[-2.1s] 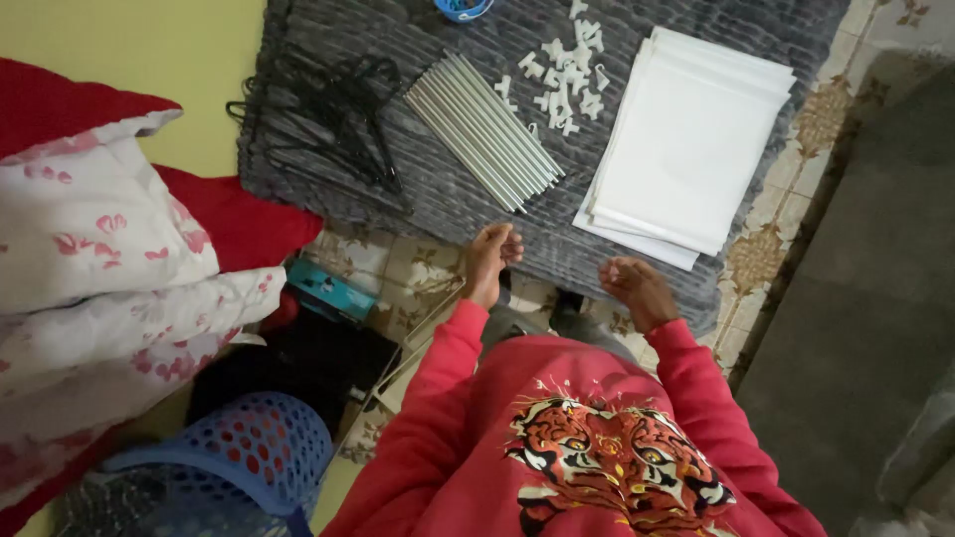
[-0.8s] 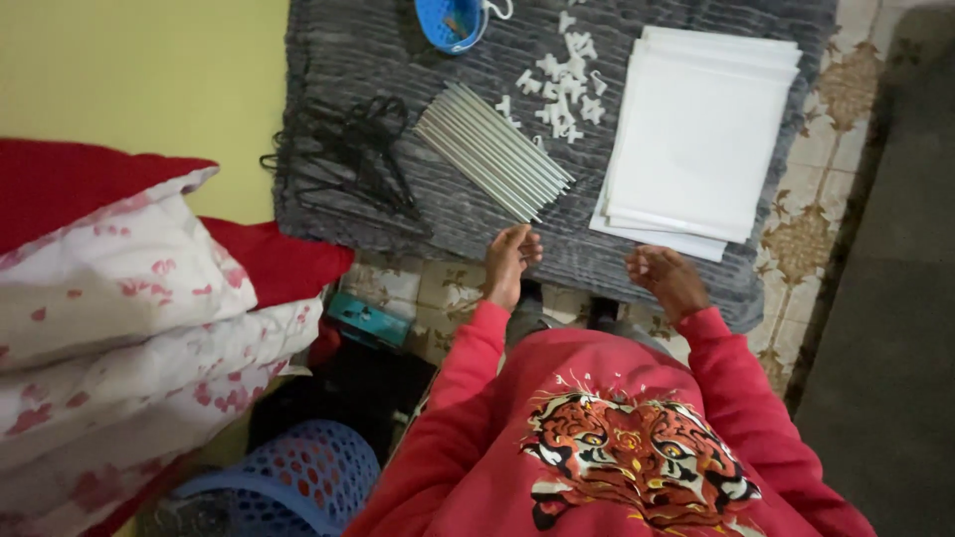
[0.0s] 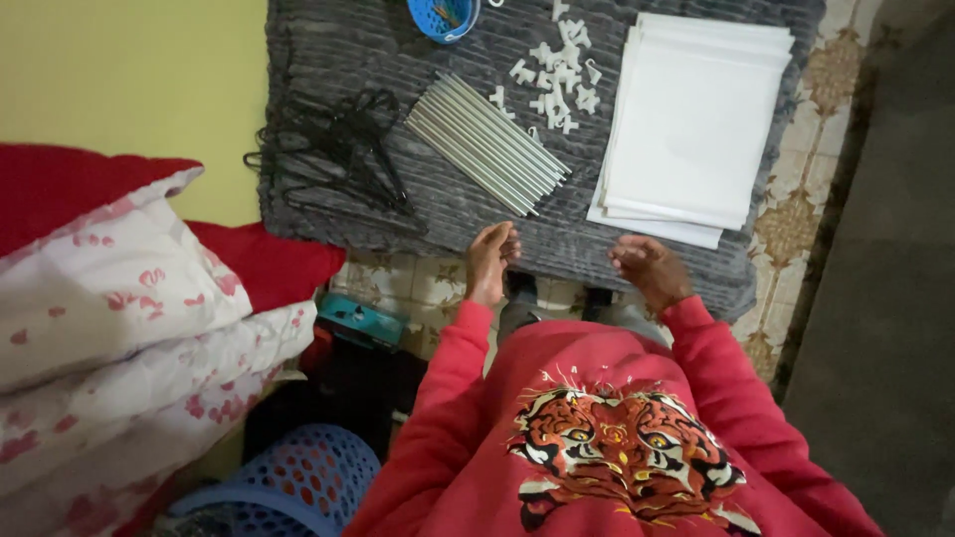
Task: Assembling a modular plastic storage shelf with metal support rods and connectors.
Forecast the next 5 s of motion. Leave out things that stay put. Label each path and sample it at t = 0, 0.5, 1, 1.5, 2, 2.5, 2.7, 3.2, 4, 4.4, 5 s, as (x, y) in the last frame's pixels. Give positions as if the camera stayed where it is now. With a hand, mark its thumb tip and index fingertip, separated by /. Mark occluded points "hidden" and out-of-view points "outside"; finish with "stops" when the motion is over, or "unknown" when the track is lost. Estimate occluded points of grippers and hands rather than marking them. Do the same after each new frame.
white plastic connector: hidden hidden hidden hidden hidden hidden hidden (609, 75) (625, 97) (613, 164) hidden
left hand: (505, 227)/(508, 225) (460, 224)/(469, 230) (481, 218)/(488, 221) (557, 209)/(561, 217) (626, 142)/(623, 139) (649, 108)/(635, 102) (656, 97)/(644, 96) (625, 82)/(614, 69) (631, 102)/(621, 91) (607, 147)/(608, 157) (641, 200)/(635, 204)
right hand: (631, 249)/(624, 240) (603, 233)/(601, 224) (629, 239)/(628, 239) (661, 257)/(652, 236) (634, 127)/(640, 133) (637, 129)/(637, 140) (641, 137)/(642, 144) (652, 131)/(656, 143) (603, 105)/(616, 110) (606, 105)/(599, 115) (647, 223)/(636, 223)

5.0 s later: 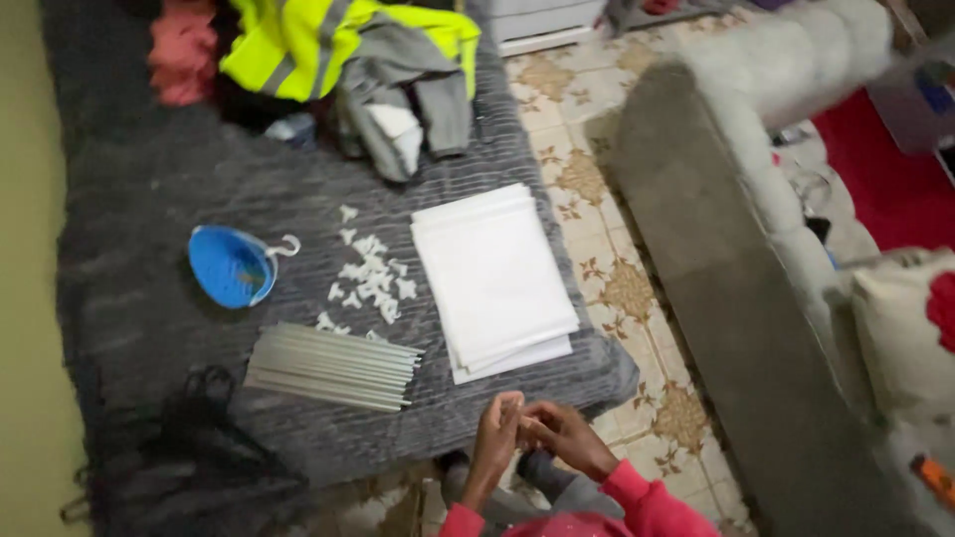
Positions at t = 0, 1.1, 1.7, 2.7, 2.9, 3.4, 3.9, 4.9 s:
white plastic connector: hidden (684, 286) (765, 394) outside outside outside outside outside
left hand: (517, 400)/(520, 396) (664, 278)/(661, 285) (764, 379)/(758, 384) (884, 528)/(876, 522) outside/(888, 536) outside outside outside
right hand: (528, 423)/(520, 424) (702, 290)/(687, 293) (788, 406)/(766, 394) outside/(882, 535) outside/(881, 536) outside outside outside

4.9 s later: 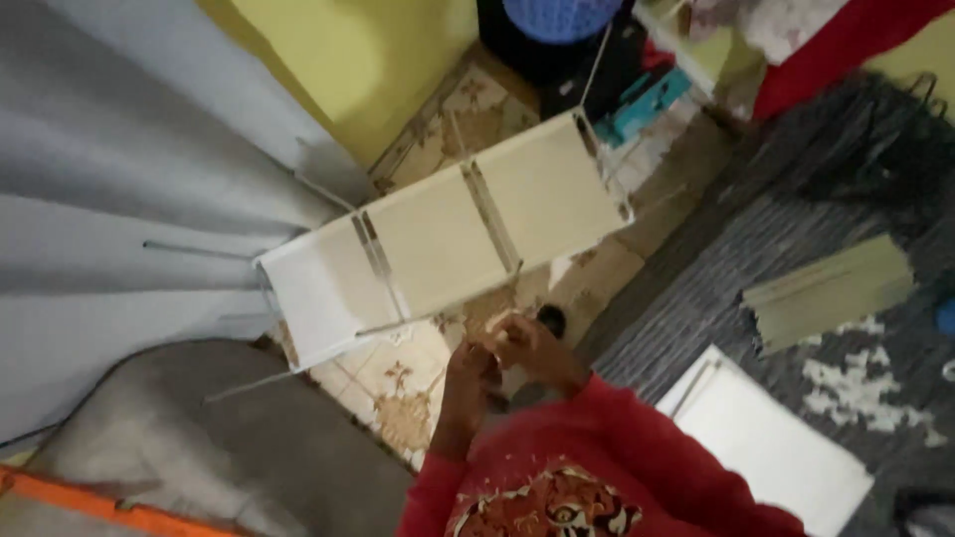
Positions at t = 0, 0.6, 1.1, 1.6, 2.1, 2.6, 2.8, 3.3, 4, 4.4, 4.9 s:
white plastic connector: (500, 324) (569, 318) (571, 285) (574, 251) (574, 208) (501, 262) (492, 263) (501, 311) (556, 306) (562, 287) (568, 286)
left hand: (482, 345)/(481, 358) (559, 321)/(571, 313) (577, 296)/(587, 300) (560, 246)/(566, 263) (567, 234)/(577, 232) (543, 255)/(555, 249) (524, 248)/(535, 247) (545, 280)/(560, 284) (612, 266)/(617, 265) (596, 237)/(602, 220) (594, 222)/(605, 209)
right hand: (494, 346)/(492, 340) (567, 318)/(551, 319) (595, 301)/(587, 314) (589, 250)/(579, 261) (589, 196)/(593, 232) (550, 262)/(543, 252) (546, 255)/(541, 241) (552, 254)/(555, 250) (561, 248)/(575, 248) (569, 235)/(581, 233) (571, 234)/(582, 229)

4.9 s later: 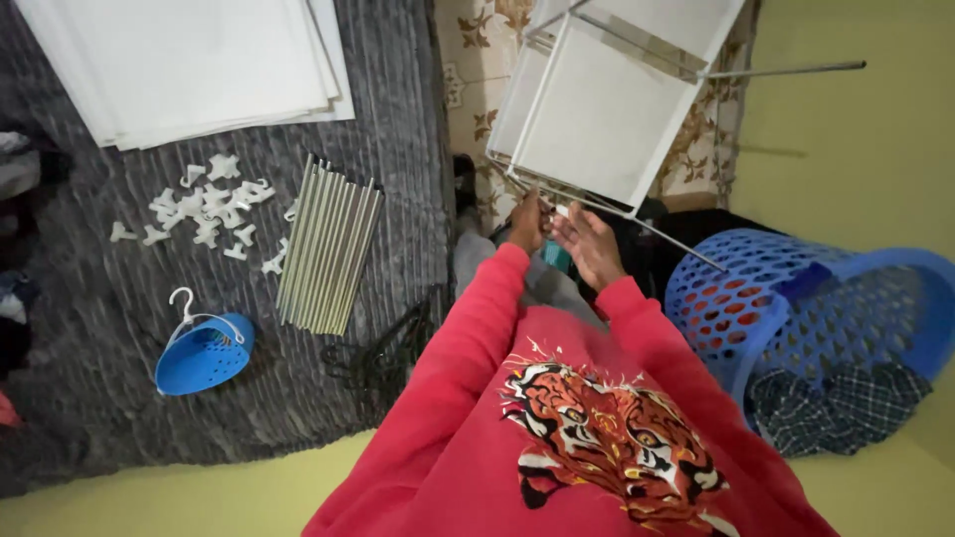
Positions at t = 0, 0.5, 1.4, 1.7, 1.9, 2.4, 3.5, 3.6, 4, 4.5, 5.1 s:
white plastic connector: (563, 210) (552, 213) (548, 208) (545, 204) (538, 191) (522, 183) stops
white plastic connector: hidden hidden hidden hidden hidden hidden (623, 241) (619, 238) (613, 230) (622, 245) (633, 262)
left hand: (534, 183)/(540, 201) (532, 181)/(542, 189) (540, 185)/(548, 197) (535, 184)/(539, 188) (525, 175)/(532, 188) (502, 149)/(512, 156) (619, 247)/(632, 231) (617, 239)/(623, 223) (620, 232)/(617, 232) (643, 245)/(635, 253) (638, 268)/(628, 259)
right hand: (576, 206)/(566, 209) (565, 211)/(558, 211) (558, 207)/(554, 209) (553, 202)/(550, 204) (550, 186)/(543, 192) (624, 197)/(581, 204) (653, 249)/(637, 248) (647, 252)/(632, 250) (661, 263)/(652, 251) (664, 262)/(653, 251) (653, 252)/(645, 262)

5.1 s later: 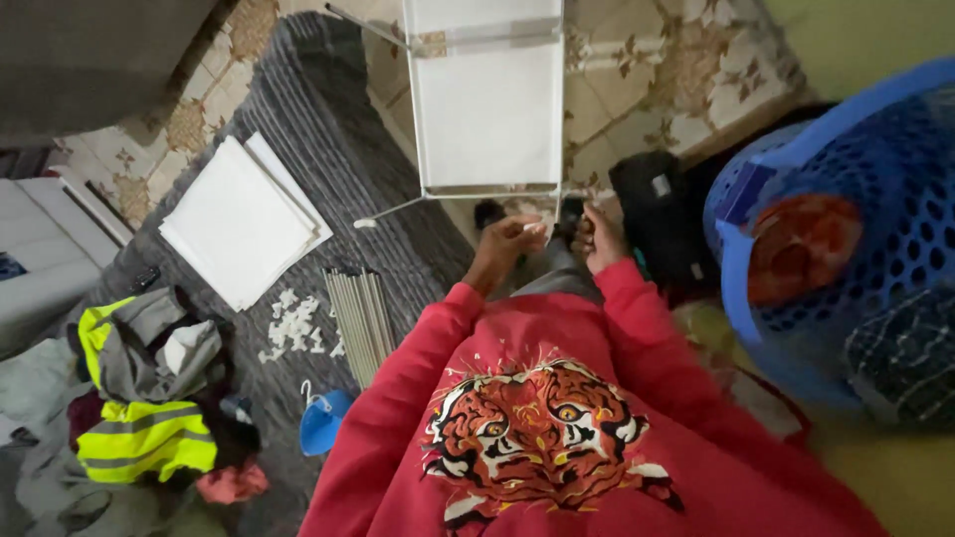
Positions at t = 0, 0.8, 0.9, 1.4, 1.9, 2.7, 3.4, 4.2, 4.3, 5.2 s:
white plastic connector: (364, 224) (364, 224) (364, 224) (364, 224) (364, 224) (364, 224) (364, 224) (403, 210) (406, 210) (413, 211)
white plastic connector: (534, 228) (551, 238) (551, 236) (554, 236) (557, 235) (581, 219) (592, 198) (610, 190) (610, 187) (613, 194)
left hand: (541, 231)/(540, 227) (556, 248)/(555, 231) (556, 246)/(556, 229) (563, 238)/(562, 233) (565, 234)/(562, 234) (592, 220)/(578, 219) (467, 232)/(474, 234) (421, 208)/(410, 196) (426, 206)/(419, 195) (430, 201)/(429, 195)
right hand: (585, 204)/(585, 218) (561, 215)/(555, 227) (559, 217)/(556, 230) (557, 220)/(552, 241) (557, 218)/(559, 234) (581, 199)/(568, 207) (622, 184)/(605, 210) (604, 196)/(607, 176) (606, 193)/(608, 178) (597, 192)/(613, 189)

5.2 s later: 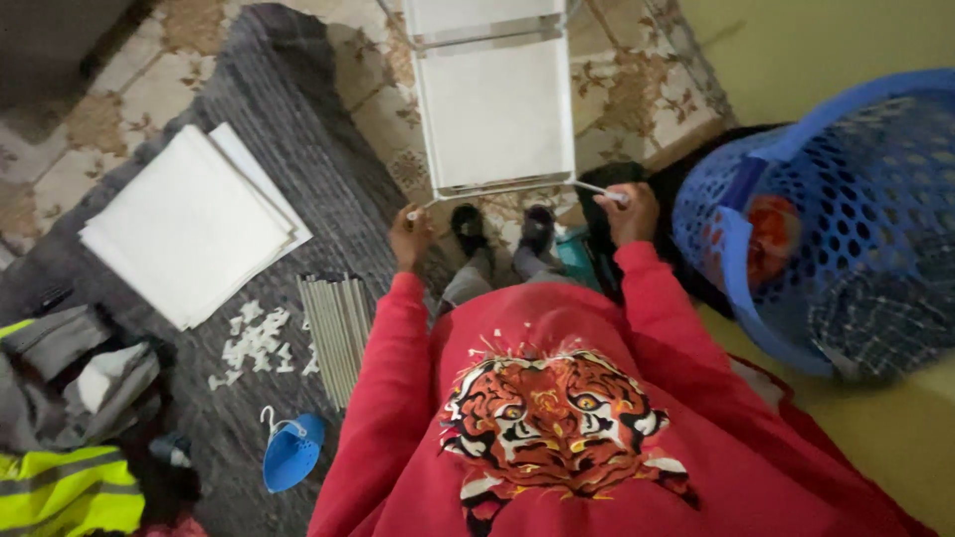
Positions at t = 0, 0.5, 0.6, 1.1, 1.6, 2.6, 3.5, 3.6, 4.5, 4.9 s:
white plastic connector: (413, 215) (408, 217) (423, 216) (466, 221) (460, 220) hidden hidden hidden (419, 279) (419, 279)
white plastic connector: (616, 197) (616, 187) (629, 182) (662, 169) (657, 168) (631, 170) (577, 284) (577, 284) hidden hidden
metal support rod: (367, 316) (367, 316) (367, 316) (367, 316) (367, 316) (367, 316) (367, 316) (367, 316) (402, 341) (407, 337)
left hand: (420, 207)/(417, 201) (428, 216)/(417, 200) (439, 215)/(429, 201) (474, 224)/(468, 212) (470, 220)/(469, 210) (461, 225)/(462, 240) (391, 306)/(410, 294) (395, 316)/(409, 302) (386, 385)/(393, 371) (392, 382)/(399, 373)
right hand: (596, 196)/(612, 193) (608, 189)/(616, 181) (624, 182)/(630, 174) (650, 163)/(664, 156) (657, 156)/(657, 158) (607, 174)/(634, 156) (412, 319)/(412, 312) (409, 333)/(409, 327) (402, 379)/(408, 376) (407, 379)/(411, 374)

